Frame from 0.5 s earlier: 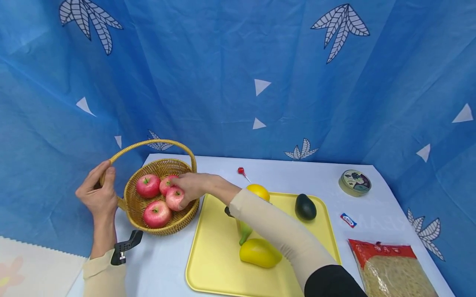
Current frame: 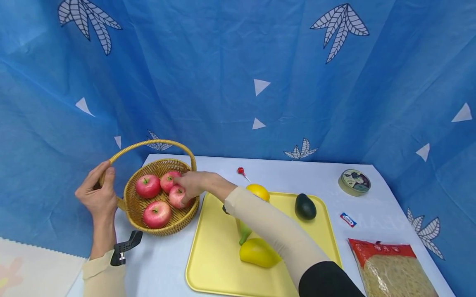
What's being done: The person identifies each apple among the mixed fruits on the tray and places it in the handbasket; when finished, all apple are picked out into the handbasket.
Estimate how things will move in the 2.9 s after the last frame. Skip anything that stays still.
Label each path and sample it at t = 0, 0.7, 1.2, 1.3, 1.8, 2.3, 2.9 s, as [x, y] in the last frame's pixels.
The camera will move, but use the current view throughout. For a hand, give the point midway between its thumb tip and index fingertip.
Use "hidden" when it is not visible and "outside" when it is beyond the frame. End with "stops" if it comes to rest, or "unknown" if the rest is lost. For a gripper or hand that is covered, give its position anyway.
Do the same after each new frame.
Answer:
right hand: [173, 196] [174, 202] [173, 205] [173, 204] [172, 198] [189, 197] [224, 198]

